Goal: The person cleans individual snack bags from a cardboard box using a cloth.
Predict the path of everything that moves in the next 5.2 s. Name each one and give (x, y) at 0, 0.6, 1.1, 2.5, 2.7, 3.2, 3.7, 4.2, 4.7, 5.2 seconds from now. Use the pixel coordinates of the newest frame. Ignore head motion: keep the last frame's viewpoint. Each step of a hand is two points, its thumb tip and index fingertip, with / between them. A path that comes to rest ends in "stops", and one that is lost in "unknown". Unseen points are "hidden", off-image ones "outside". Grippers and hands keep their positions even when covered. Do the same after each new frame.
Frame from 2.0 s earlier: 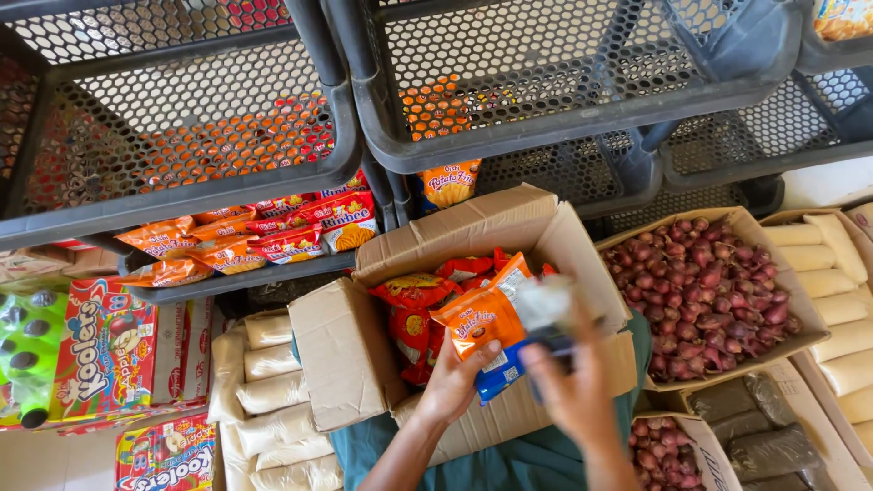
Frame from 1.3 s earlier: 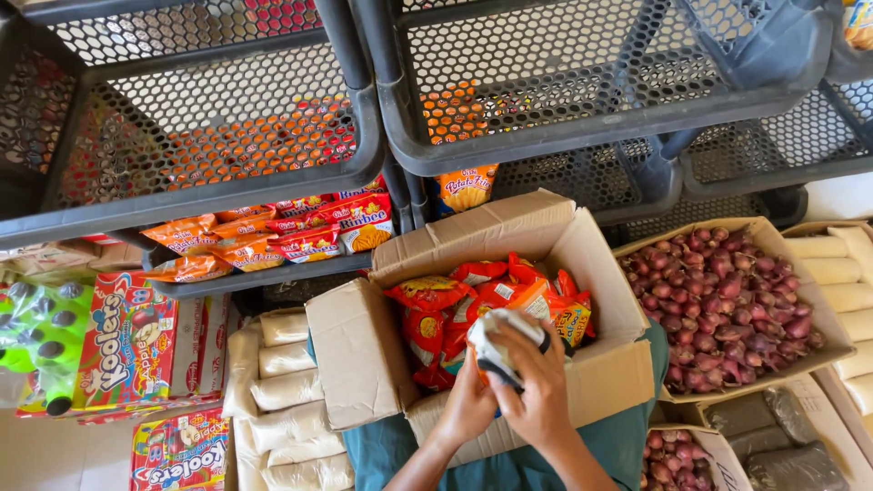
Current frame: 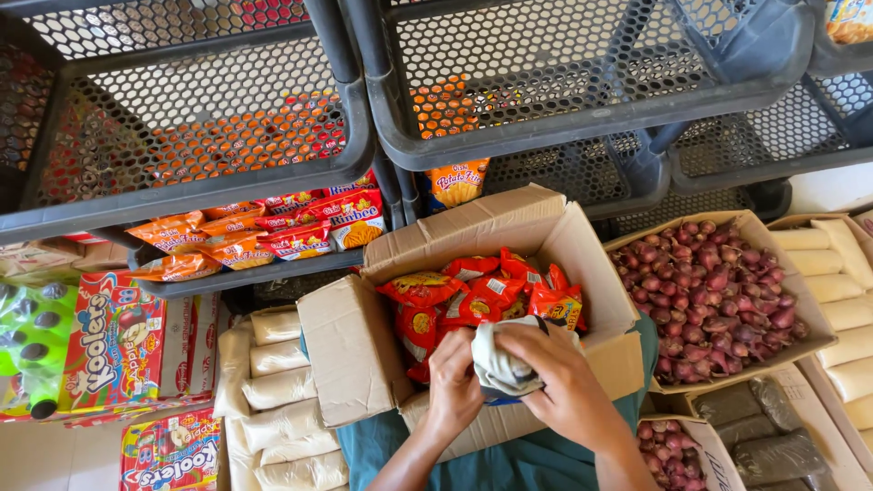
orange and blue Potato Fries bag: (496, 387) (496, 384) (500, 372) (469, 308) (468, 314) (485, 321) (493, 328) (502, 348) (515, 337) (498, 370)
black and white cloth: (507, 357) (534, 361) (576, 353) (509, 284) (508, 287) (528, 284) (527, 283) (536, 293) (569, 302) (525, 335)
left hand: (490, 362)/(489, 351) (491, 351)/(488, 350) (477, 348)/(470, 347) (453, 318)/(480, 300) (454, 324)/(482, 306) (468, 338)/(487, 319) (486, 356)/(499, 335) (497, 362)/(515, 343) (499, 354)/(502, 320) (497, 377)/(516, 377)
right hand: (514, 371)/(510, 327) (528, 376)/(518, 345) (577, 369)/(566, 334) (499, 285)/(511, 252) (490, 304)/(509, 270) (522, 293)/(527, 285) (516, 300)/(526, 291) (524, 307)/(536, 292) (557, 302)/(570, 282) (501, 351)/(519, 317)

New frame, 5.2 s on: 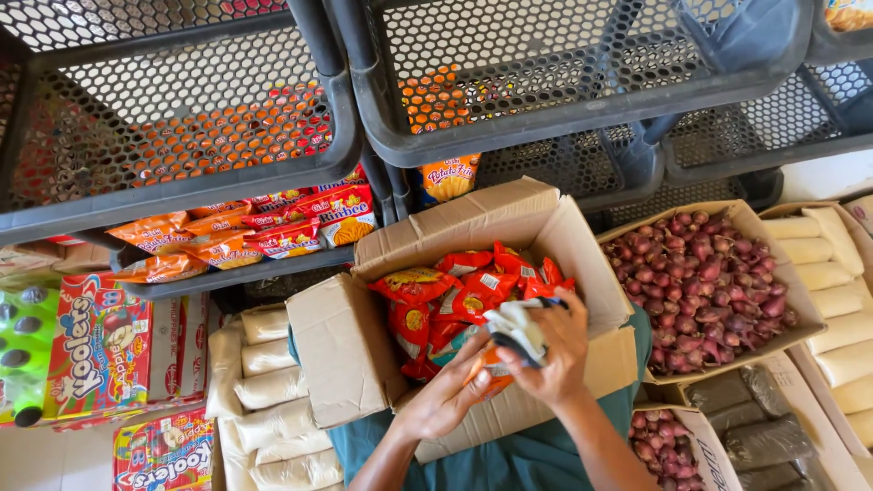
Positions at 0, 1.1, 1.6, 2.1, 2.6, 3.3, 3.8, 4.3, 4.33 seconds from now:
orange and blue Potato Fries bag: (491, 366) (465, 272) (455, 282) (481, 318) (465, 291) (491, 343) (496, 347) stops
black and white cloth: (518, 330) (474, 315) (482, 323) (563, 268) (493, 351) (535, 286) (549, 289) (517, 321) (517, 321)
left hand: (491, 373)/(509, 371) (443, 319)/(460, 302) (433, 319)/(464, 308) (454, 334)/(472, 314) (440, 314)/(473, 302) (475, 356)/(487, 336) (474, 364)/(486, 340) (486, 322)/(483, 312) (488, 323)/(483, 314)
right hand: (494, 347)/(512, 311) (458, 336)/(486, 294) (463, 339)/(501, 295) (570, 273)/(558, 259) (483, 357)/(493, 323) (525, 305)/(528, 273) (527, 291)/(530, 273) (512, 337)/(517, 304) (513, 336)/(517, 304)

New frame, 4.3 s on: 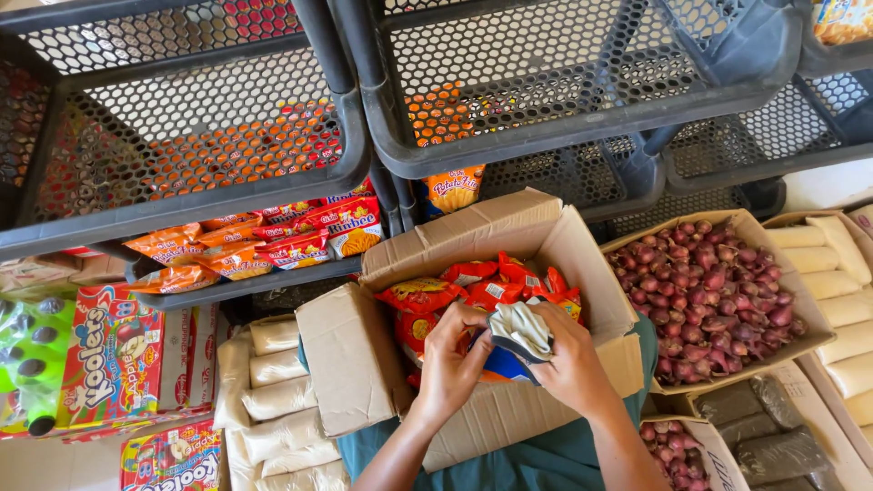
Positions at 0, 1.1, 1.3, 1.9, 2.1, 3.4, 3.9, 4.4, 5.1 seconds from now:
orange and blue Potato Fries bag: (502, 361) (487, 366) (489, 374) (488, 370) (484, 368) (526, 346) (487, 332) (487, 342) (487, 342)
black and white cloth: (520, 331) (540, 339) (511, 330) (538, 359) (534, 360) (585, 294) (563, 291) (533, 313) (529, 326)
left hand: (491, 333)/(487, 324) (480, 325)/(476, 319) (485, 339)/(481, 333) (467, 329)/(462, 328) (481, 347)/(485, 335) (490, 432)/(489, 353) (485, 348)/(457, 315) (497, 366)/(469, 322) (501, 366)/(480, 321)
right hand: (516, 347)/(520, 314) (523, 352)/(526, 323) (499, 350)/(503, 314) (534, 375)/(530, 340) (535, 373)/(530, 337) (566, 297)/(568, 278) (540, 301)/(553, 271) (535, 326)/(532, 291) (539, 349)/(525, 297)

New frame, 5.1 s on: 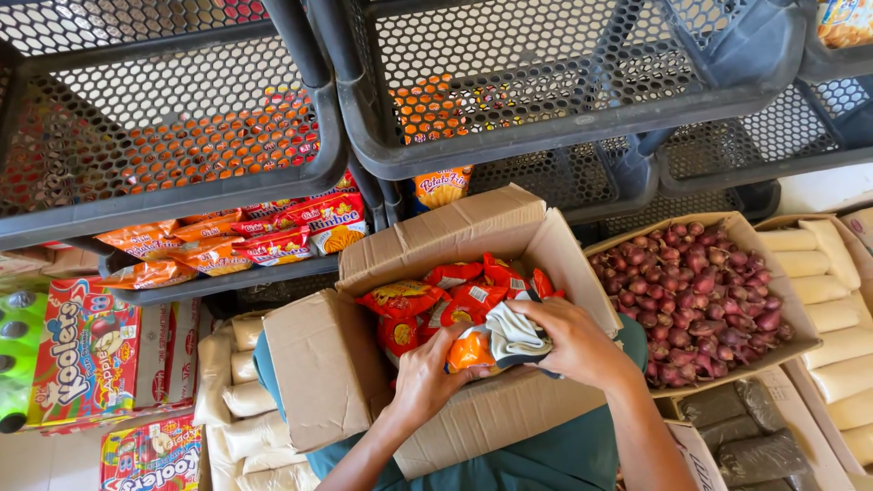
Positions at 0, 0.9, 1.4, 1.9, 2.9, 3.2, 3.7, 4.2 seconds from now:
orange and blue Potato Fries bag: (472, 351) (428, 278) (464, 197) (444, 208) (461, 200) (444, 200) stops
black and white cloth: (516, 334) (540, 391) (554, 426) (551, 426) (553, 426) (546, 404) (556, 301) (564, 287)
left hand: (487, 374)/(466, 327) (402, 284)/(402, 276) (439, 197)/(436, 180) (426, 209)/(423, 193) (453, 219)/(474, 191) (490, 273)/(496, 256) (539, 472)/(565, 417) (536, 442)/(571, 421)
right hand: (525, 358)/(511, 305) (558, 395)/(532, 372) (554, 429)/(537, 408) (544, 423)/(532, 407) (554, 427)/(534, 398) (567, 419)/(535, 378) (552, 276)/(543, 278) (560, 263)/(553, 266)

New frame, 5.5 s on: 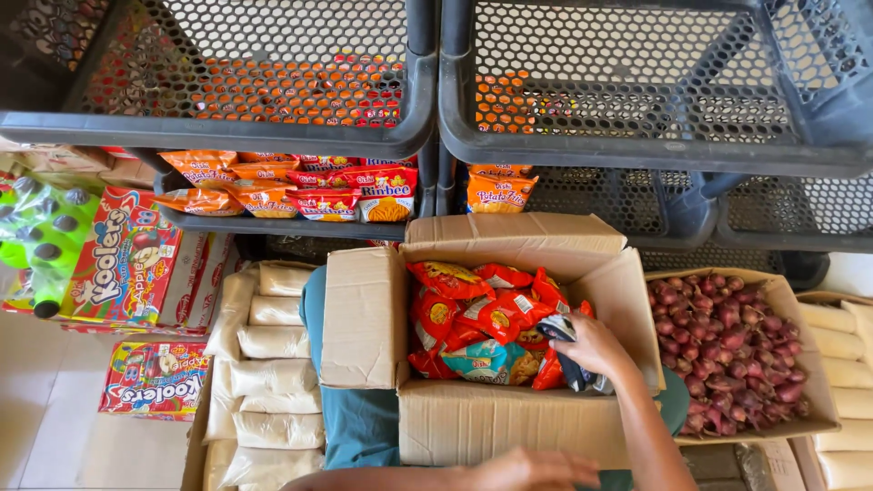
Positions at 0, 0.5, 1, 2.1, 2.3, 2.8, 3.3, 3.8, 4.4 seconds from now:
black and white cloth: (569, 348) (578, 333) (574, 324) (545, 301) (523, 334) (525, 349) (538, 346) (576, 303) (562, 316)
red Spicy Seafood bag: (550, 368) (540, 356) (528, 349) (517, 337) (515, 297) (526, 297) (536, 304) (546, 385) (532, 380)
left hand: outside/(590, 474) (544, 398)/(540, 316) (530, 363)/(530, 303) (511, 337)/(508, 299) (500, 329)/(498, 292) (509, 332)/(507, 286) (513, 343)/(519, 302) (529, 374)/(553, 340) (506, 353)/(539, 340)
right hand: (553, 346)/(563, 318) (563, 315)/(560, 304) (560, 301)/(557, 296) (535, 306)/(546, 279) (514, 344)/(527, 317) (518, 353)/(528, 326) (524, 352)/(529, 321) (578, 300)/(575, 292) (556, 316)/(553, 295)

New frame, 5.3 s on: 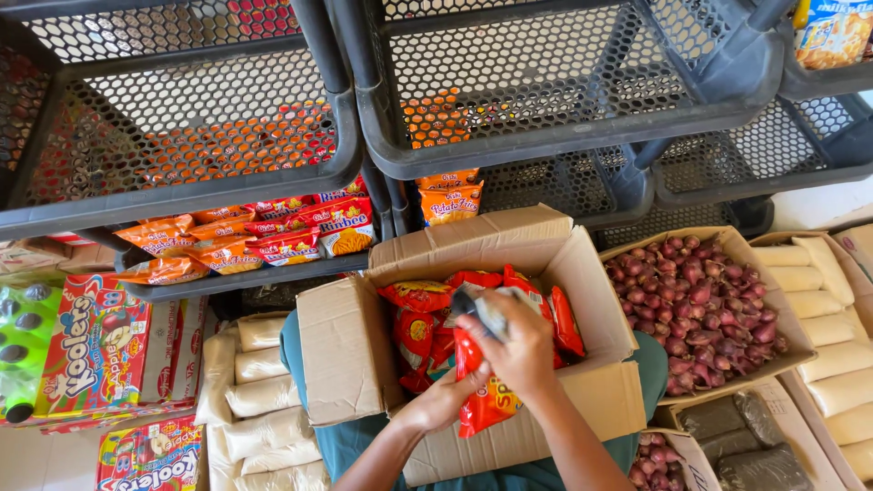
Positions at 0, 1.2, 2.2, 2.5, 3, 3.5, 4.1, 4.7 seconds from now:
black and white cloth: (483, 310) (515, 293) (496, 316) (532, 296) (546, 297) (485, 309) (536, 271) (494, 326)
red Spicy Seafood bag: (484, 382) (477, 341) (465, 338) (485, 349) (483, 330) (463, 342) (498, 360) (464, 350)
left hand: (486, 372)/(497, 365) (473, 361)/(444, 321) (458, 347)/(481, 343) (461, 354)/(484, 340) (461, 333)/(469, 312) (469, 347)/(472, 318) (478, 363)/(487, 327) (436, 335)/(447, 305)
right hand: (463, 317)/(480, 293) (507, 309)/(496, 299) (486, 325)/(496, 300) (524, 292)/(516, 277) (540, 293)/(542, 276) (472, 327)/(478, 296) (526, 272)/(531, 260) (483, 345)/(492, 312)

